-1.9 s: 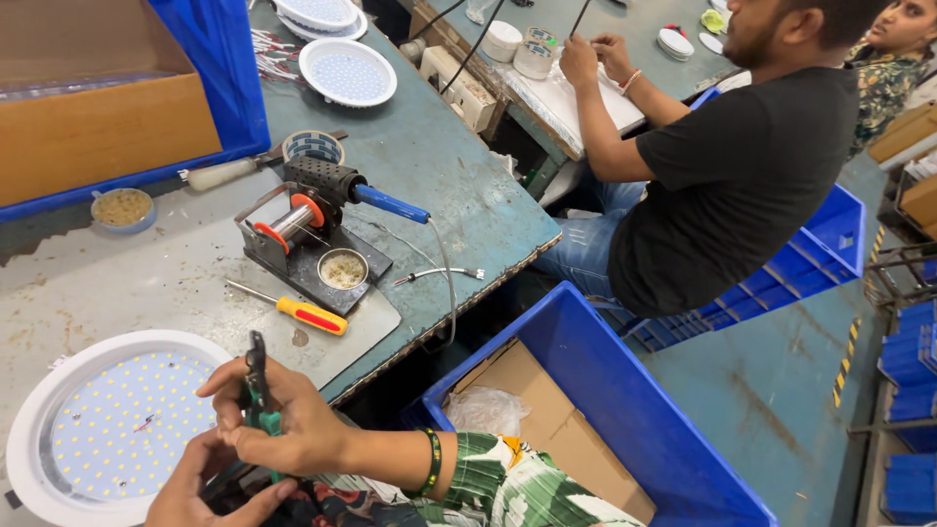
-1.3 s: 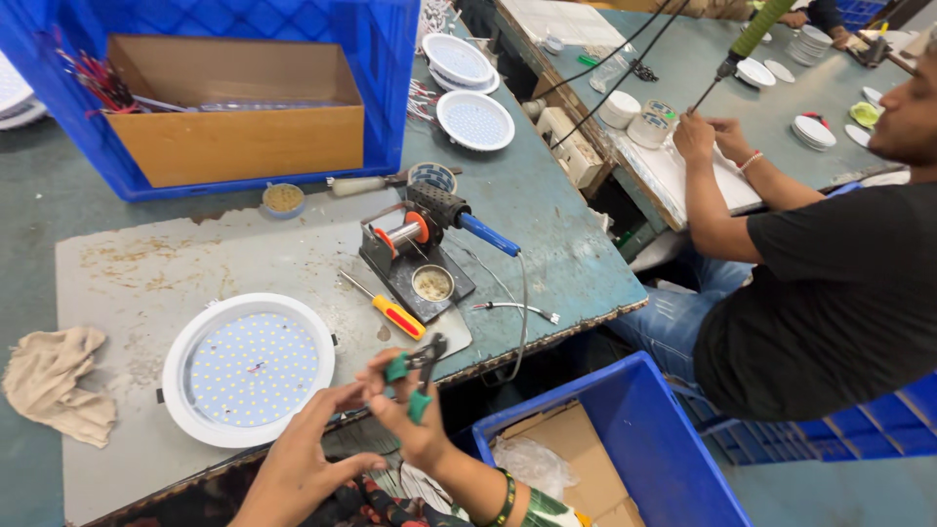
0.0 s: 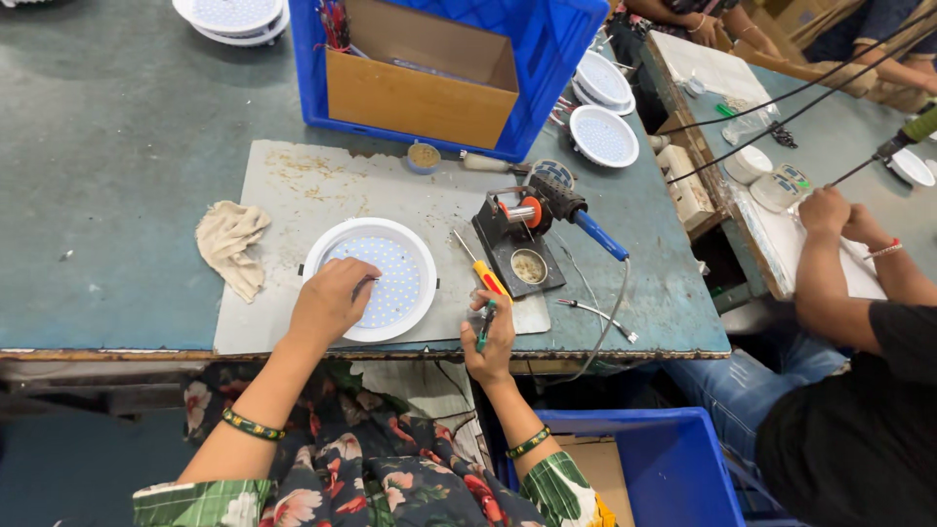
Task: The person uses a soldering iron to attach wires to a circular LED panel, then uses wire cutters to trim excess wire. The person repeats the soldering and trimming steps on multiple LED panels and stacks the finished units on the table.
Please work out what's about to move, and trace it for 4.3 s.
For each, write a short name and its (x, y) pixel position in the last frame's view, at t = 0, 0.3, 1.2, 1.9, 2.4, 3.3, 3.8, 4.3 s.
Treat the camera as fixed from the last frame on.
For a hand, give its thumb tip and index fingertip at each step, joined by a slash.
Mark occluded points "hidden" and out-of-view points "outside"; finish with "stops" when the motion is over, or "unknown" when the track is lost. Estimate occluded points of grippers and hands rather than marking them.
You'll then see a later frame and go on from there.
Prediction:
green-handled wire cutters: (485, 325) (479, 326) (479, 327) (439, 278) (418, 274) stops
left hand: (371, 284)/(373, 276) (373, 286)/(370, 277) (379, 287)/(371, 272) (375, 301)/(372, 294) (374, 302)/(377, 295) (371, 300)/(376, 291) stops
right hand: (464, 322)/(481, 292) (461, 327)/(477, 294) (463, 332)/(479, 295) (468, 268)/(444, 236) (444, 249)/(415, 234) (434, 251)/(416, 240) (430, 251)/(424, 244) (441, 264)/(435, 251)

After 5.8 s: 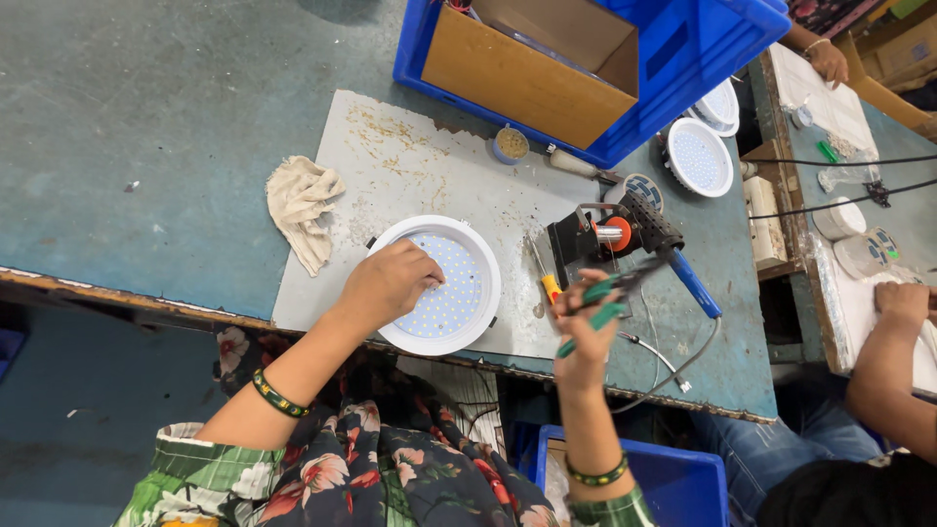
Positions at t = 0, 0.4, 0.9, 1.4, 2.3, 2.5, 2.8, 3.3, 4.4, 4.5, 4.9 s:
green-handled wire cutters: (621, 288) (511, 300) (496, 302) (478, 283) (475, 279) (476, 278) (477, 277) (479, 277) (627, 261) (588, 292) (545, 344)
right hand: (566, 318)/(583, 279) (512, 333)/(536, 280) (504, 332)/(519, 280) (517, 280)/(492, 248) (510, 275)/(491, 250) (506, 270)/(492, 250) (512, 268)/(497, 253) (515, 277)/(501, 257) (567, 295)/(580, 256) (556, 315)/(565, 268) (518, 383)/(520, 328)

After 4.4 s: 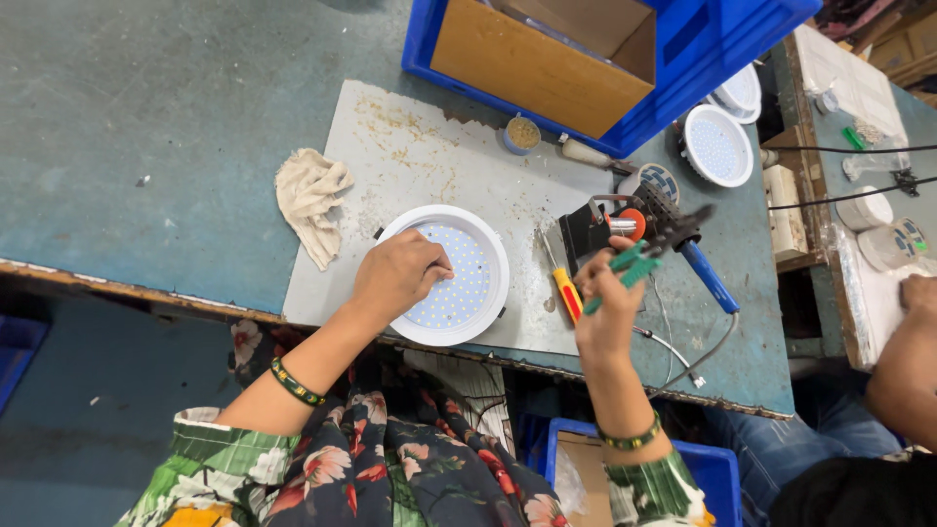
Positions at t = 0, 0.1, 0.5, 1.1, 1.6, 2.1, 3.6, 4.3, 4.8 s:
green-handled wire cutters: (644, 255) (603, 286) (557, 340) (534, 354) (550, 275) (455, 151) (452, 160) stops
round white LED panel: (441, 275) (443, 275) (440, 274) (433, 273) (434, 277) (436, 280) (386, 267) (412, 265) (414, 271)
left hand: (448, 271)/(442, 269) (450, 274)/(445, 269) (450, 272)/(439, 259) (445, 272)/(437, 264) (429, 267)/(430, 254) (426, 279)/(429, 267) (404, 277)/(416, 272) (399, 274)/(403, 268) (409, 280)/(408, 271)
right hand: (581, 289)/(595, 249) (570, 309)/(579, 262) (530, 377)/(533, 321) (512, 384)/(523, 327) (515, 306)/(553, 244) (445, 189)/(487, 133) (522, 320)/(540, 278) (466, 311)/(475, 271) (463, 306)/(492, 267)

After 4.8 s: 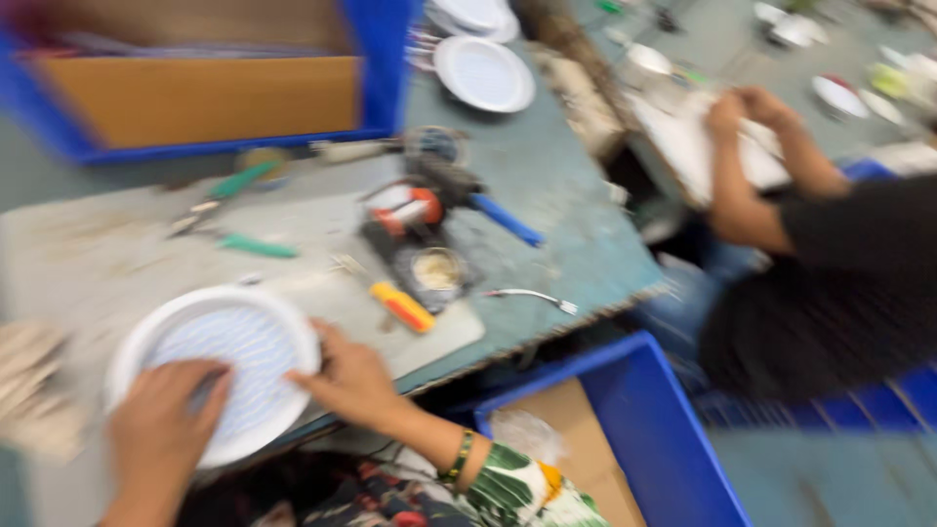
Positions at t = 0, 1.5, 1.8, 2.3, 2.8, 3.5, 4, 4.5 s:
round white LED panel: (215, 375) (262, 391) (280, 395) (279, 395) (274, 394) (279, 387) (286, 383) (290, 382)
blue-handled soldering iron: (495, 214) (495, 214) (495, 214) (495, 214) (495, 214) (520, 234) (474, 356) (404, 387)
left hand: (223, 382)/(215, 375) (271, 389)/(266, 388) (280, 397)/(271, 391) (272, 402)/(266, 398) (274, 401)/(266, 395) (279, 395)/(276, 384) (286, 397)/(281, 386) (290, 395)/(284, 384)
right hand: (289, 379)/(306, 319) (332, 363)/(331, 323) (344, 360)/(339, 326) (337, 358)/(336, 323) (490, 277)/(511, 261) (509, 227)/(520, 219) (479, 352)/(494, 336) (401, 394)/(413, 371)

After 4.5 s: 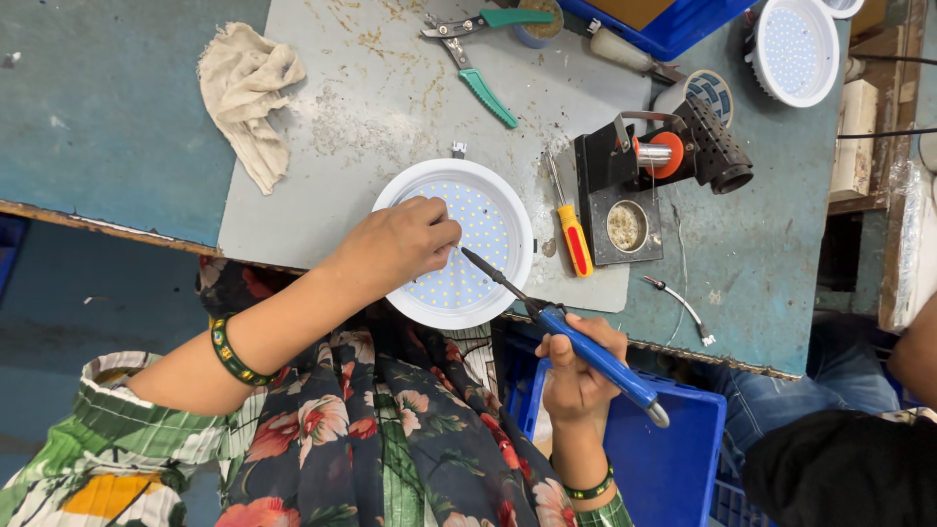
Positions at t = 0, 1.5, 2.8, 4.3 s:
round white LED panel: (452, 243) (450, 239) (423, 211) (425, 211)
blue-handled soldering iron: (574, 340) (552, 338) (596, 299) (594, 305)
left hand: (445, 254)/(447, 242) (445, 248)/(443, 239) (424, 227)/(426, 216) (430, 222)/(431, 211)
right hand: (558, 338)/(576, 323) (534, 335)/(554, 319) (596, 300)/(594, 290) (588, 305)/(592, 293)

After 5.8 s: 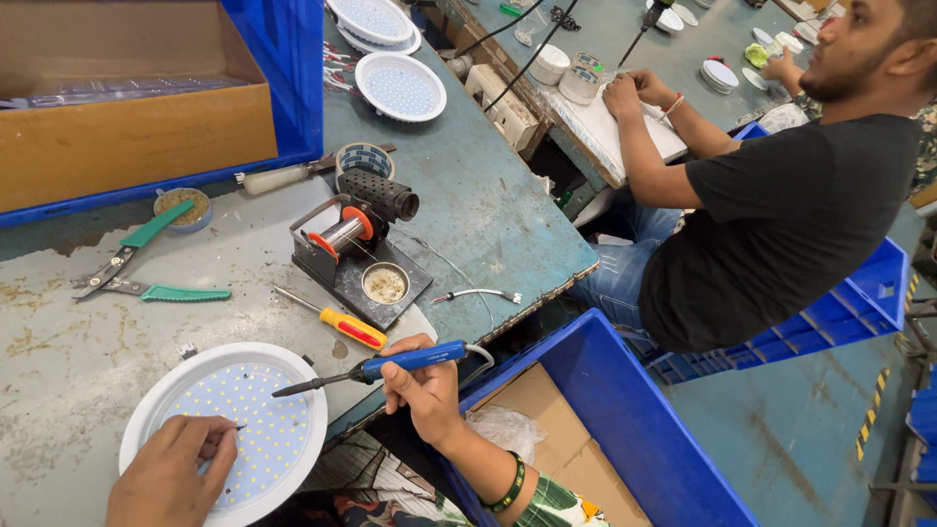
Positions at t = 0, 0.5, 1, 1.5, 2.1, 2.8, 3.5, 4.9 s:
round white LED panel: (224, 435) (221, 436) (230, 455) (245, 448) (243, 449) (245, 449) (242, 448) (209, 447)
blue-handled soldering iron: (387, 366) (392, 367) (468, 330) (401, 391) (382, 397) (378, 408) (372, 425) (458, 347)
left hand: (236, 442)/(227, 432) (232, 442)/(222, 434) (229, 460)/(223, 453) (237, 452)/(232, 450) (240, 453)/(234, 451) (241, 452)/(236, 448) (243, 450)/(235, 445) (197, 388)/(174, 353)
right hand: (388, 366)/(389, 357) (395, 370)/(398, 357) (467, 324)/(463, 324) (399, 393)/(401, 381) (381, 396)/(384, 385) (374, 409)/(379, 393) (359, 436)/(365, 414) (473, 339)/(454, 335)

